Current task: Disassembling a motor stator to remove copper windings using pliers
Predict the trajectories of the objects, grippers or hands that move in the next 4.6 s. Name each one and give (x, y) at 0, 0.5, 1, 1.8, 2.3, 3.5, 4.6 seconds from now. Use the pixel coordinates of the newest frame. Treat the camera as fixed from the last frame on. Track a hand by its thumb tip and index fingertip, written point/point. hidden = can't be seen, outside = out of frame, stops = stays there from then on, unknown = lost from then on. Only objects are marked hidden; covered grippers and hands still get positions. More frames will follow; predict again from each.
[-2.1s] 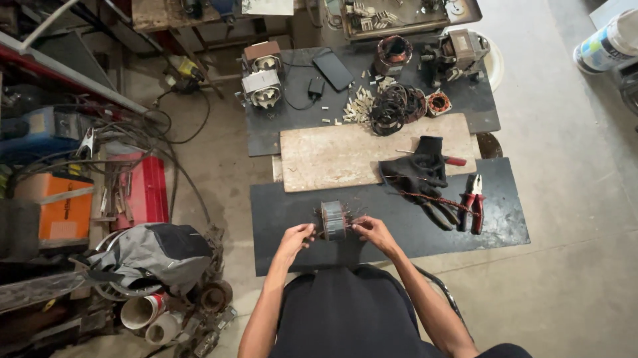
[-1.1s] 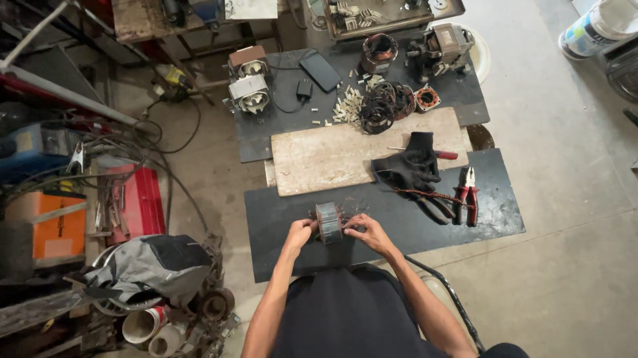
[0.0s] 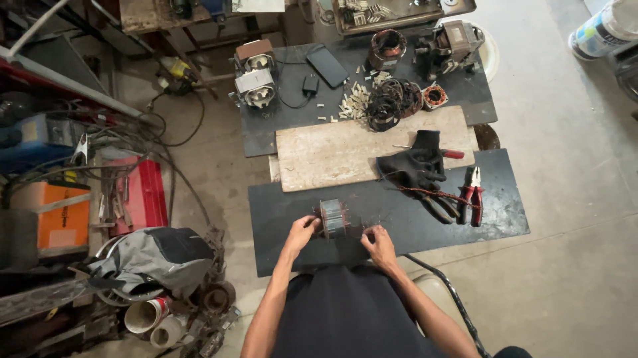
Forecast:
twisted copper wire bundle: (437, 194) (437, 194) (437, 194) (568, 192) outside outside outside
thin loose copper wire strand: (370, 226) (387, 227) (369, 204) (369, 204) hidden (620, 257) outside
left hand: (320, 219)/(320, 217) (299, 227)/(302, 225) (302, 221)/(306, 218) (339, 202)/(337, 195) (442, 204)/(446, 203) outside outside
right hand: (361, 235)/(363, 233) (392, 224)/(396, 226) (444, 235)/(447, 233) (563, 205)/(565, 191) outside outside outside

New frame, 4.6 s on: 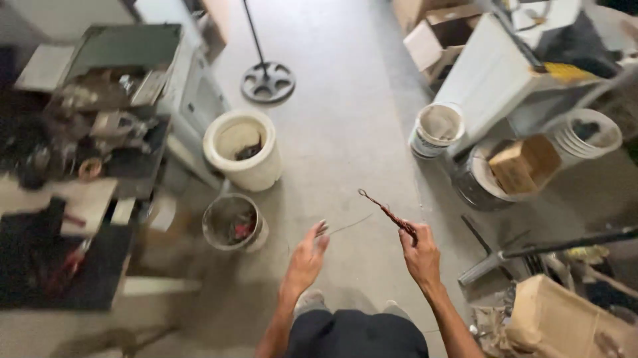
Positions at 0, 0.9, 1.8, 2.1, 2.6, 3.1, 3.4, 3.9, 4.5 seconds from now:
twisted copper wire bundle: (397, 221) outside outside outside outside outside outside outside outside
thin loose copper wire strand: (345, 227) outside outside outside outside outside outside outside outside
left hand: (325, 238)/(322, 225) outside outside outside outside outside outside outside outside
right hand: (402, 234)/(405, 225) outside outside outside outside outside outside outside outside

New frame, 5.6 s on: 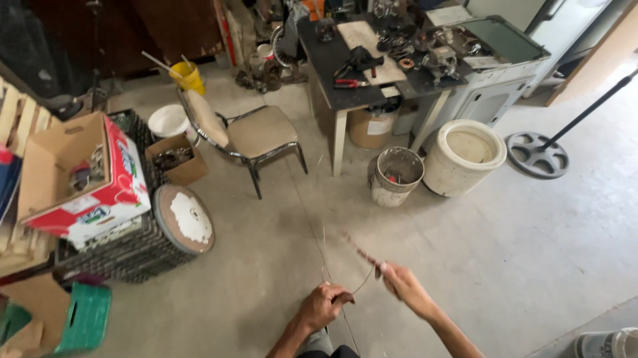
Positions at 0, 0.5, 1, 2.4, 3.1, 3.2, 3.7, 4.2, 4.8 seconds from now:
twisted copper wire bundle: (374, 264) (359, 228) (325, 244) (347, 217) (345, 139) (347, 168) (349, 169) (359, 159) (340, 106)
thin loose copper wire strand: (325, 263) (307, 222) (289, 197) (292, 154) (309, 158) (310, 157) (314, 146) (304, 128) (326, 114)
left hand: (353, 293)/(354, 300) (330, 247)/(329, 257) (313, 219)/(314, 227) (318, 177)/(313, 187) (322, 173)/(317, 189) (322, 172)/(320, 184) (323, 163)/(328, 167) (321, 144)/(326, 148) (316, 124)/(319, 127)
right hand: (381, 271)/(382, 287) (367, 227)/(374, 247) (334, 234)/(343, 246) (349, 213)/(355, 218) (350, 144)/(357, 158) (347, 163)/(355, 172) (363, 155)/(365, 166) (367, 149)/(364, 158) (343, 110)/(348, 118)

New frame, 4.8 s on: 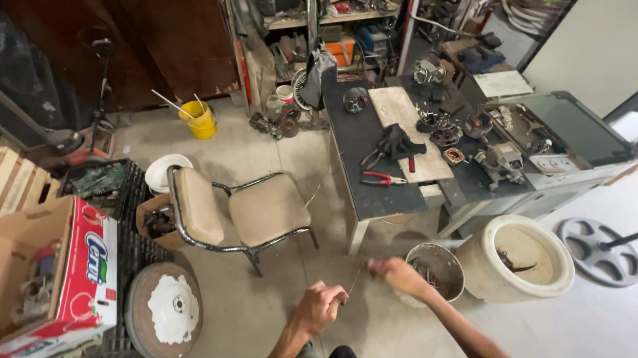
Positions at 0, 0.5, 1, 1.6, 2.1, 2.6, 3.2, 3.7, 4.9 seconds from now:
twisted copper wire bundle: (372, 266) (366, 233) (352, 217) (322, 280) (310, 282) (320, 256) (354, 177) (377, 139) (373, 165)
thin loose copper wire strand: (353, 283) (303, 232) (331, 244) (323, 256) (303, 206) (303, 196) (309, 179) (324, 149) (348, 115)
left hand: (336, 300)/(341, 306) (317, 275)/(318, 282) (317, 259)/(314, 272) (323, 244)/(320, 255) (315, 244)/(318, 252) (302, 233)/(306, 240) (323, 202)/(327, 208) (342, 168)/(339, 178) (366, 134)/(365, 141)
right hand: (378, 276)/(383, 285) (370, 237)/(371, 252) (354, 228)/(356, 239) (322, 270)/(338, 288) (314, 275)/(327, 293) (321, 254)/(331, 268) (356, 183)/(362, 195) (378, 149)/(377, 162) (371, 162)/(378, 167)

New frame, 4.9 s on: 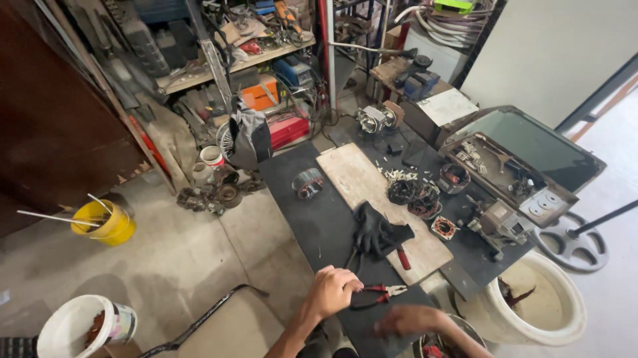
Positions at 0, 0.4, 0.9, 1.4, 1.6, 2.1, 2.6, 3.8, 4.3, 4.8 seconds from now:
twisted copper wire bundle: (382, 329) (374, 316) (372, 252) (366, 183) (348, 202) (356, 203) (333, 224) (317, 141) (335, 174) (348, 184)
thin loose copper wire strand: (321, 253) (326, 256) (352, 263) (355, 232) (348, 225) (352, 229) (334, 242) hidden hidden hidden
left hand: (357, 280)/(358, 289) (352, 272)/(352, 283) (346, 254)/(347, 262) (346, 238)/(348, 244) (340, 217)/(342, 221) (341, 223)/(346, 227) (332, 233)/(332, 240) (331, 193)/(339, 191) (348, 224)/(346, 222) (304, 186)/(309, 187)
right hand: (379, 326)/(391, 330) (373, 320)/(384, 325) (378, 276)/(377, 281) (373, 224)/(373, 236) (359, 245)/(362, 253) (359, 237)/(370, 248) (343, 248)/(350, 260) (341, 206)/(334, 215) (339, 217)/(342, 215) (352, 235)/(363, 232)

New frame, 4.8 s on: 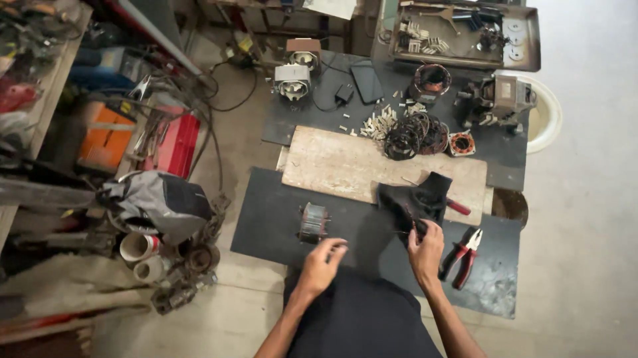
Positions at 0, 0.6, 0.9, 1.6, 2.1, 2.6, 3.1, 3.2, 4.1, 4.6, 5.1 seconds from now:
twisted copper wire bundle: (416, 225) (380, 249) stops
left hand: (343, 246)/(346, 239) (275, 234)/(279, 228) (295, 246)/(301, 229) (300, 241)/(304, 230) (296, 246)/(295, 243) (297, 228)/(297, 229) (296, 222)/(301, 220) (295, 224)/(299, 218) (290, 237)/(293, 233) (291, 239)/(294, 233) (289, 226)/(292, 225)
right hand: (412, 231)/(419, 220) (344, 235)/(341, 233) (340, 240)/(337, 235) (332, 235)/(333, 232) (330, 233)/(331, 226) (331, 243)/(331, 236) (324, 244)/(328, 239) (331, 243)/(334, 238) (326, 237)/(328, 229) (325, 233)/(325, 229) (324, 241)/(328, 234)

